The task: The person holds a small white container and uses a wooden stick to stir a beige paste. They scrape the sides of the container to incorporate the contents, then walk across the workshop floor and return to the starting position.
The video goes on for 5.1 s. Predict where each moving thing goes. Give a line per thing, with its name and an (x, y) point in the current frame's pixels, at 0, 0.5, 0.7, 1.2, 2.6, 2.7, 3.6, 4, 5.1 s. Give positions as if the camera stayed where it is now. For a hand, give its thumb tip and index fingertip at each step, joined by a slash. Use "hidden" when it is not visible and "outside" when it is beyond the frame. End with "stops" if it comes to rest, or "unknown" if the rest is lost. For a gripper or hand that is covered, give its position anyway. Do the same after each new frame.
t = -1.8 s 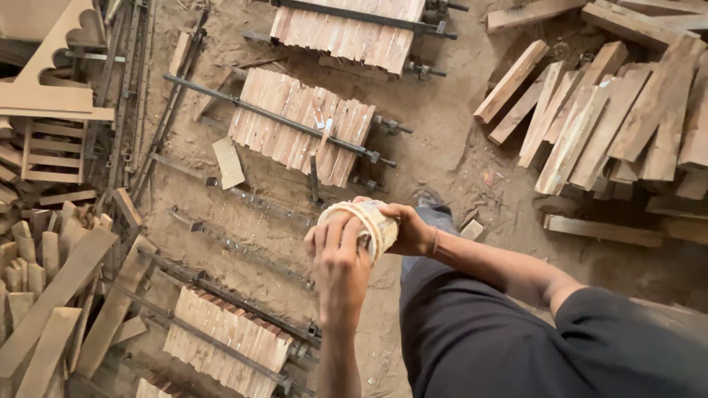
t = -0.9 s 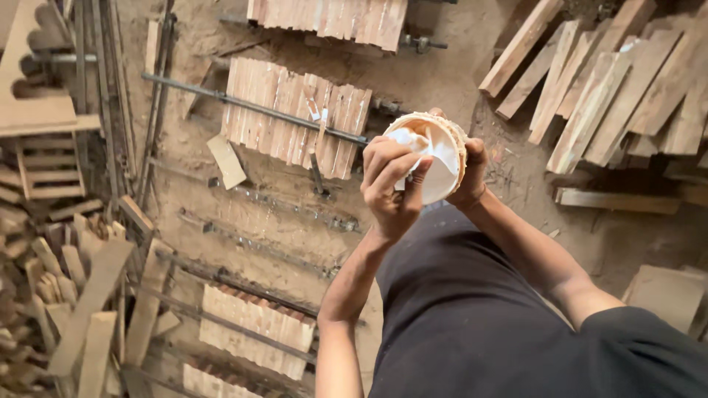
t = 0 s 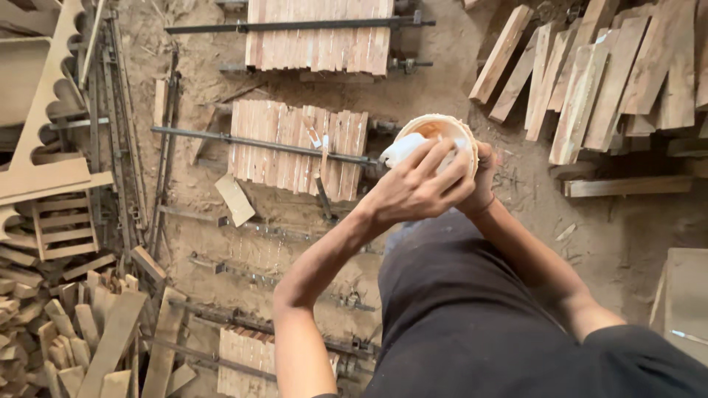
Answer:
small white plastic container: (439, 155) (447, 157) (452, 154) (453, 151) (469, 151) (468, 151) (465, 158) (463, 154) (465, 147)
white dried glue film: (405, 149) (416, 145) (421, 143) (470, 150) (468, 159) (472, 158) (466, 152) hidden hidden
left hand: (452, 185)/(464, 172) (461, 172)/(481, 151) (467, 170)/(484, 152) (477, 143)/(476, 134) (478, 161)/(472, 136) (485, 159)/(473, 128) (477, 142)/(474, 118) (472, 148)/(481, 127) (474, 140)/(483, 114)
right hand: (476, 142)/(444, 136) (489, 140)/(454, 132) (493, 142)/(455, 132) (488, 140)/(461, 133) (510, 143)/(473, 125) (509, 143)/(474, 124) (502, 143)/(466, 126) (507, 145)/(474, 117) (509, 152)/(475, 121)

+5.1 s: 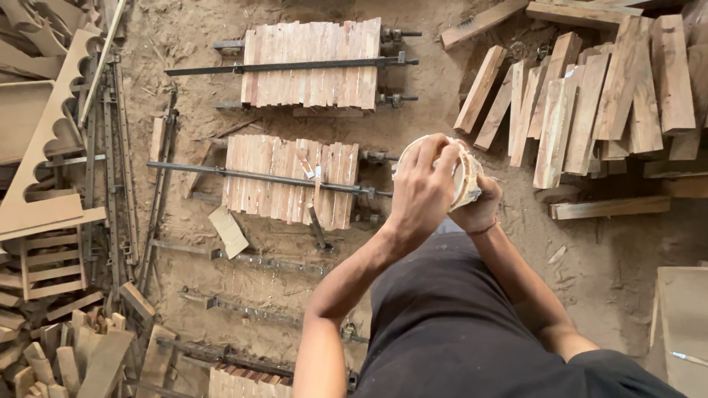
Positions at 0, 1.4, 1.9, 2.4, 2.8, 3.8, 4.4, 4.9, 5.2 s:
small white plastic container: (442, 175) (443, 161) (445, 154) (446, 157) (456, 154) (449, 161) (450, 166) (445, 169) (447, 172)
left hand: (449, 169)/(454, 145) (464, 167)/(467, 148) (468, 154)/(466, 136) (459, 153)/(449, 144) (467, 169)/(459, 134) (454, 165)/(455, 142) (457, 158)/(459, 144) (445, 149)/(442, 144) (444, 151)/(440, 147)
right hand: (484, 178)/(453, 151) (481, 154)/(450, 140) (483, 144)/(455, 134) (485, 147)/(459, 137) (491, 152)/(461, 132) (488, 151)/(457, 137) (488, 152)/(456, 139) (482, 153)/(446, 138) (481, 157)/(442, 142)

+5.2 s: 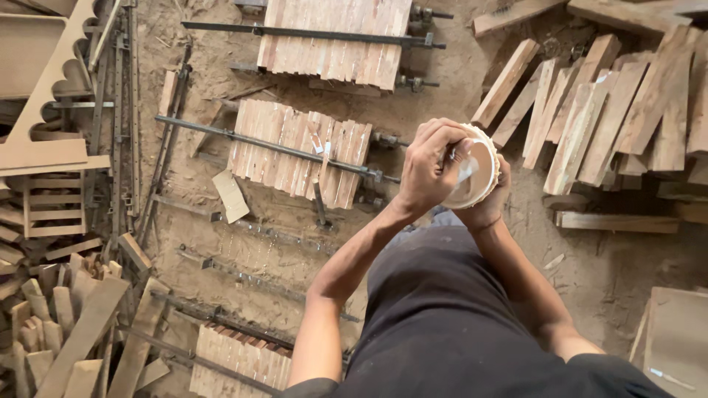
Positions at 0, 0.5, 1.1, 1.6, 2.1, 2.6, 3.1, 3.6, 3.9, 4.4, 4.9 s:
small white plastic container: (467, 167) (464, 174) (469, 158) (471, 156) (483, 151) (492, 149) (493, 152) (490, 155) (484, 156) (522, 147) (529, 174)
white dried glue film: (464, 165) (462, 170) (478, 146) (466, 135) (473, 136) (480, 136) (486, 137) (482, 134) (474, 139) (489, 110) (528, 135)
left hand: (469, 145)/(466, 139) (467, 171)/(457, 128) (484, 146)/(480, 133) (473, 134)/(469, 123) (484, 136)/(485, 115) (495, 132)/(494, 122) (488, 137)/(490, 119) (487, 138)/(489, 114) (482, 125)/(483, 112) (462, 91)/(462, 77) (502, 118)/(506, 119)
right hand: (504, 156)/(465, 135) (498, 163)/(467, 139) (503, 156)/(477, 137) (505, 153)/(480, 131) (513, 154)/(499, 128) (520, 157)/(511, 129) (519, 161)/(509, 134) (515, 167)/(508, 136) (522, 163)/(508, 134) (560, 171)/(538, 126) (555, 203)/(519, 167)

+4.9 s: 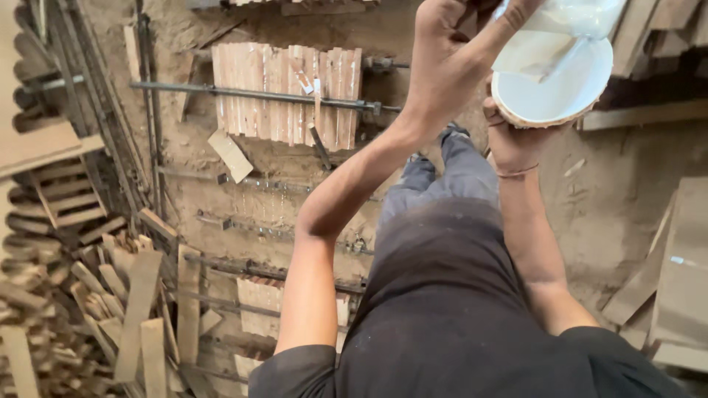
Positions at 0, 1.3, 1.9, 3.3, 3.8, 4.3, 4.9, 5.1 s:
small white plastic container: (551, 77) (533, 363) (588, 371) outside outside outside outside outside
white dried glue film: (556, 31) hidden (597, 222) (597, 222) (597, 222) (597, 222) hidden hidden
left hand: (519, 13)/(525, 13) (671, 292)/(682, 302) (543, 127)/(539, 133) (672, 238)/(665, 237) (660, 221)/(652, 219) (651, 196)/(642, 195) (551, 173)/(539, 191) (524, 191)/(515, 200)
right hand: (584, 109)/(539, 70) (537, 366)/(550, 344) (591, 375)/(608, 357) outside outside outside outside outside

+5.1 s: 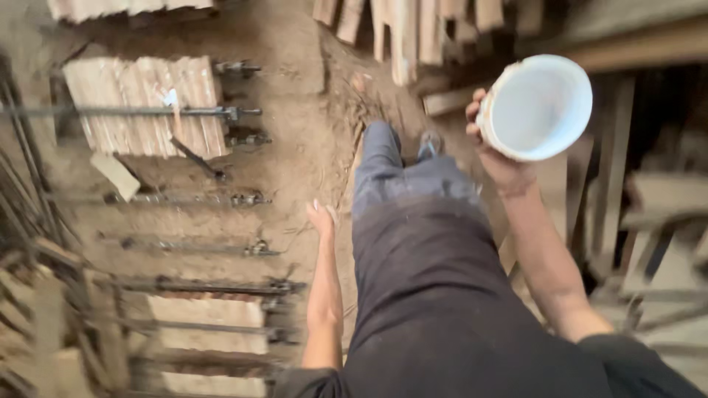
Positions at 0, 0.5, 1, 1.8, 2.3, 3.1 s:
small white plastic container: (535, 108) outside outside outside hidden hidden
left hand: (313, 186)/(313, 195) (259, 161)/(270, 174) outside outside unknown
right hand: (542, 106)/(505, 85) outside outside outside outside unknown

